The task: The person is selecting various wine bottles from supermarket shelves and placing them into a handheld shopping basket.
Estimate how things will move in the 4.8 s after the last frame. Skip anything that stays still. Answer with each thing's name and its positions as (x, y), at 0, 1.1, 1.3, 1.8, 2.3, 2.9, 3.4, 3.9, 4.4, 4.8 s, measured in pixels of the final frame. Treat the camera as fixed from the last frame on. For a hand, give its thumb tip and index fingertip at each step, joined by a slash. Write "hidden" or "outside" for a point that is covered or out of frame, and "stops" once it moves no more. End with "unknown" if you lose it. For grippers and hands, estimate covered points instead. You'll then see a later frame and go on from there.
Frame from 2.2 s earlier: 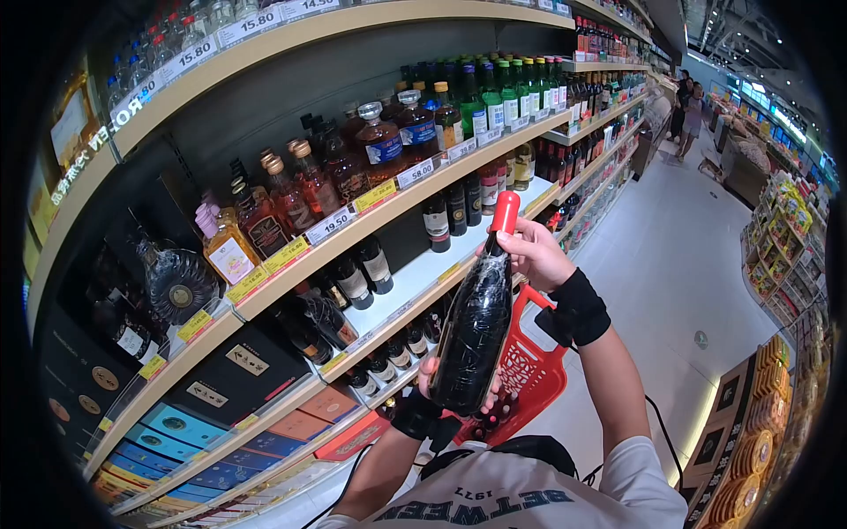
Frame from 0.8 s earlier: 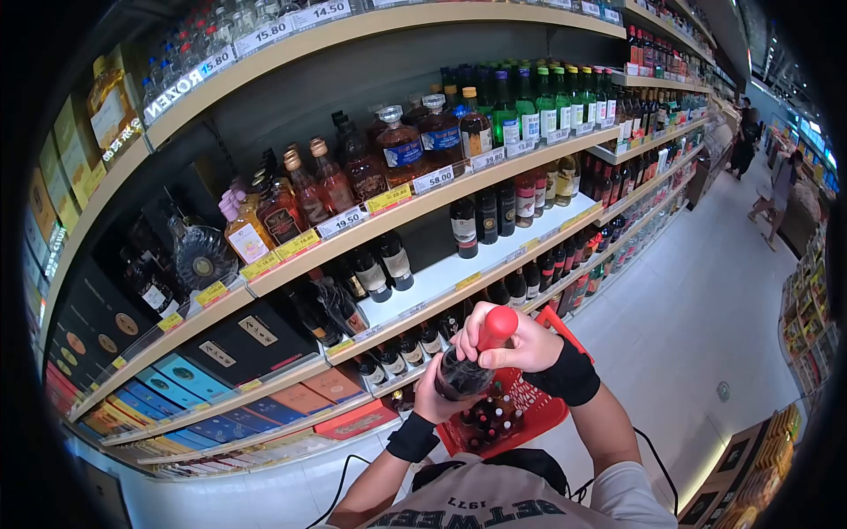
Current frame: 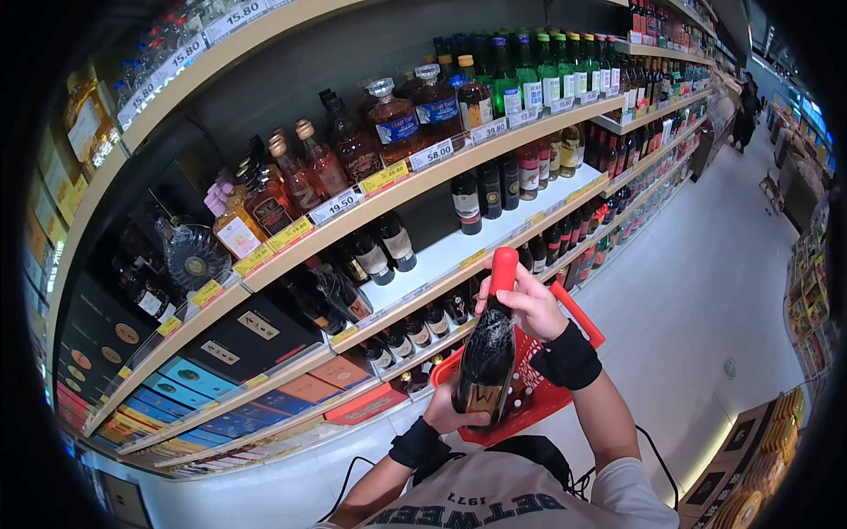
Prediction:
plastic-wrapped wine bottle with bright red cap: (488, 350) (440, 369) (453, 383) (475, 401) (476, 406) (470, 403) (469, 403) (471, 404) (464, 392) (460, 391)
left hand: (490, 417)/(483, 375) (409, 409)/(419, 377) (424, 413)/(427, 372) (453, 429)/(453, 397) (451, 429)/(455, 405) (446, 397)/(462, 383) (452, 394)/(468, 386) (452, 395)/(469, 384) (443, 395)/(446, 380) (432, 406)/(435, 393)
right hand: (501, 293)/(486, 262) (472, 323)/(472, 321) (498, 339)/(496, 348) (506, 367)/(510, 374) (509, 381)/(510, 386) (488, 416)/(493, 421) (476, 417)/(484, 425) (476, 419)/(484, 423) (465, 406)/(471, 417) (459, 399)/(460, 410)

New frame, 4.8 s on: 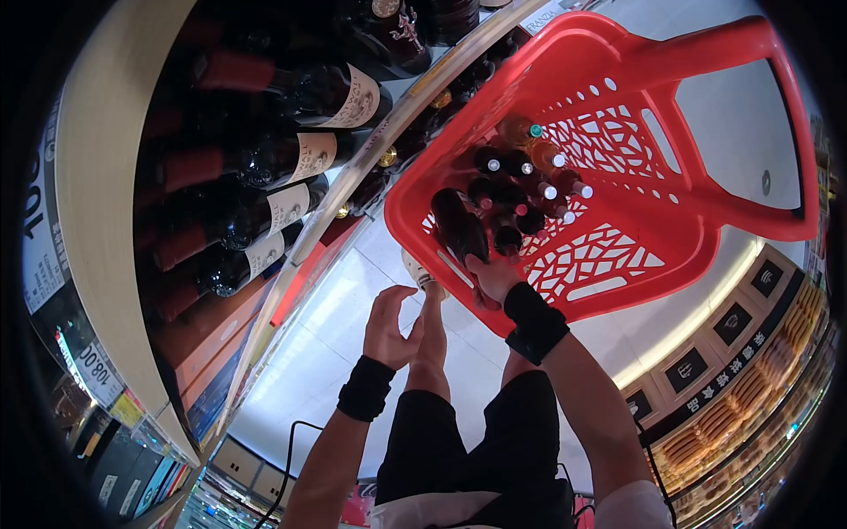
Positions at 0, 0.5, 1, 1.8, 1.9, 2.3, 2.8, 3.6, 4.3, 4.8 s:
plastic-wrapped wine bottle with bright red cap: (462, 234) (449, 205) (449, 187) (453, 180) (455, 179) (467, 180) (467, 180) hidden hidden hidden
left hand: (417, 320)/(413, 290) (412, 332)/(408, 303) (412, 338)/(410, 311) (422, 329)/(422, 311) (422, 331)/(422, 312) (441, 336)/(443, 317) (487, 349)/(488, 334) outside outside outside
right hand: (466, 258)/(473, 278) (445, 218)/(440, 225) (438, 194)/(433, 196) (442, 185)/(436, 189) (446, 180)/(441, 185) (465, 191)/(457, 212) (542, 251)/(536, 257) (698, 329)/(693, 320) (704, 359)/(700, 356) outside

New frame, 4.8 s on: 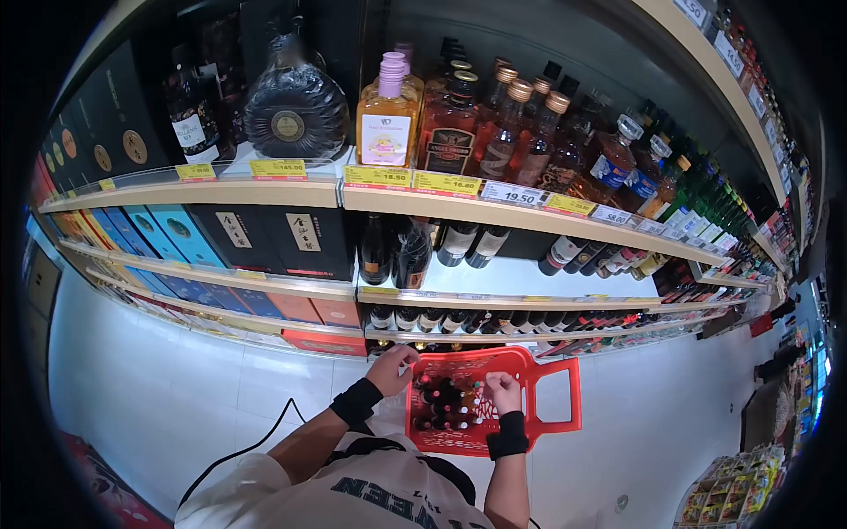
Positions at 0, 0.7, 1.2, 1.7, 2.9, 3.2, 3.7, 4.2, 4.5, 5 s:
plastic-wrapped wine bottle with dark red cap: (413, 251) (413, 251) (407, 263) (415, 261) (495, 373) (520, 397) (533, 407) (532, 403) (540, 401) (545, 408)
left hand: (410, 369)/(416, 359) (361, 349)/(364, 339) (344, 349)/(346, 339) (327, 347)/(326, 339) (439, 403)/(446, 341) (484, 437)/(491, 383) (513, 459)/(519, 419) (514, 442)/(535, 435) (519, 437)/(548, 441) (527, 453)/(540, 430)
right hand: (490, 375)/(487, 377) (422, 247)/(444, 236) (405, 216)/(426, 208) (431, 222)/(443, 223) (536, 368)/(533, 368) (567, 374)/(560, 380) (596, 384)/(579, 371) (583, 376)/(568, 369) (597, 378)/(578, 367) (592, 398)/(582, 378)

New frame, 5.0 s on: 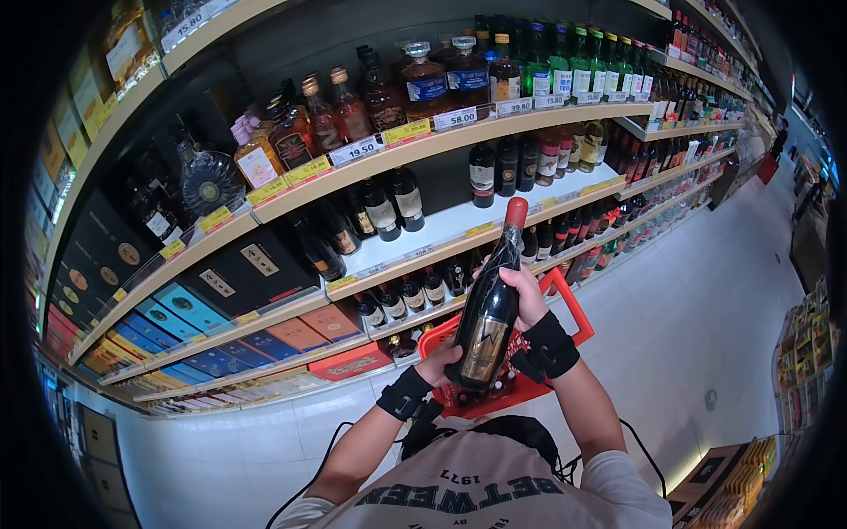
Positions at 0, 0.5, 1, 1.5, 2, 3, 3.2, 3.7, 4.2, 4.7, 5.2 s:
plastic-wrapped wine bottle with dark red cap: (488, 309) (482, 303) (463, 303) (462, 308) (471, 309) (498, 309) (502, 314) (471, 315) (429, 334) (434, 348) (437, 367)
left hand: (458, 349)/(490, 331) (460, 334)/(475, 319) (422, 324)/(481, 331) (421, 334)/(478, 332) (432, 322)/(494, 332) (455, 316)/(471, 311) (467, 335)/(474, 315) (467, 370)/(455, 319) (408, 369)/(418, 329) (428, 380)/(439, 326) (441, 383)/(447, 362)
right hand: (502, 271)/(490, 259) (509, 261)/(497, 260) (491, 261)/(475, 249) (490, 263)/(473, 256) (491, 252)/(481, 252) (516, 257)/(511, 251) (523, 267)/(519, 259) (472, 286)/(475, 282) (441, 306)/(446, 308) (438, 341)/(443, 335) (426, 359)/(432, 352)

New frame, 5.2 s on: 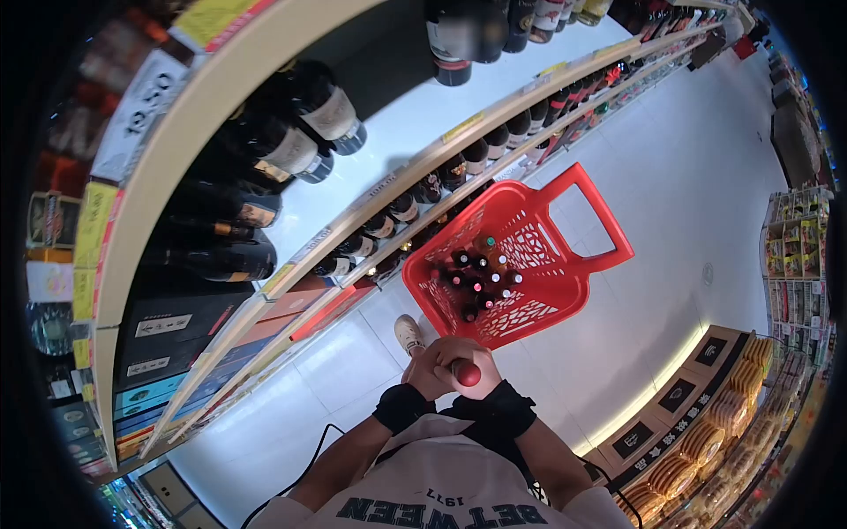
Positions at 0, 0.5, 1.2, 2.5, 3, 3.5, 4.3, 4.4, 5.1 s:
plastic-wrapped wine bottle with dark red cap: (457, 366) (470, 341) (459, 304) (452, 299) (454, 299) (455, 298) (460, 293) (460, 293) hidden
left hand: (465, 375)/(464, 344) (469, 358)/(471, 324) (443, 326)/(448, 297) (445, 316)/(445, 299) (442, 315)/(443, 301) (441, 311)/(442, 298) (449, 315)/(448, 306) (450, 317)/(449, 311) (452, 339)/(452, 334)
right hand: (442, 369)/(447, 360) (467, 356)/(466, 326) (463, 329)/(453, 306) (451, 311)/(443, 305) (453, 311)/(441, 301) (453, 304)/(444, 300) (462, 309)/(456, 294) (462, 309)/(460, 297) (498, 307)/(497, 309)

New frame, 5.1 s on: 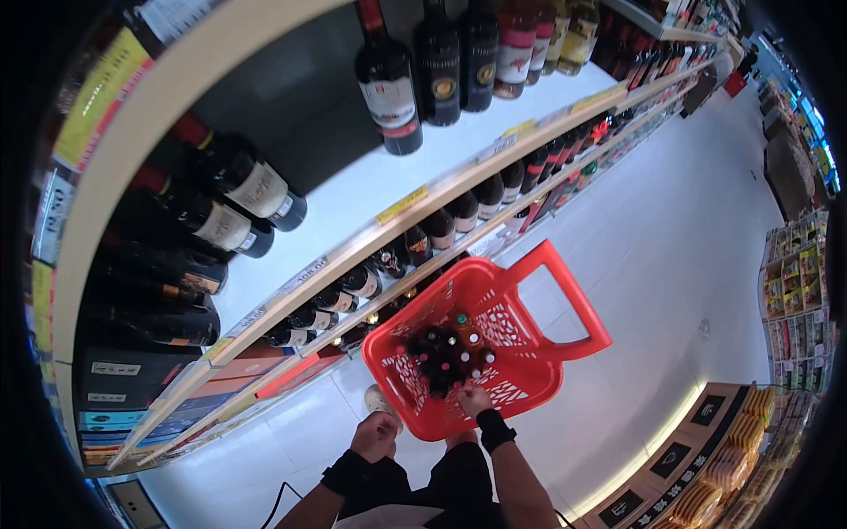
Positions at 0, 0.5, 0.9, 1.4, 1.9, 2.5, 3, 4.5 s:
dark wine bottle with black cap: (165, 324) (165, 324) (165, 324) (165, 324) (163, 323) (184, 320) (206, 347) (475, 450)
left hand: (394, 429)/(394, 425) (361, 459)/(356, 448) (317, 464)/(310, 459) (276, 469)/(272, 460) (246, 468)/(238, 461) (245, 480)/(240, 475) (252, 475)/(248, 470) outside/(459, 499)
right hand: (458, 393)/(457, 395) (470, 390)/(470, 392) (453, 398)/(449, 396) (308, 390)/(296, 373) (118, 332)/(120, 297) (133, 302)/(133, 302) (130, 337)/(152, 369) outside

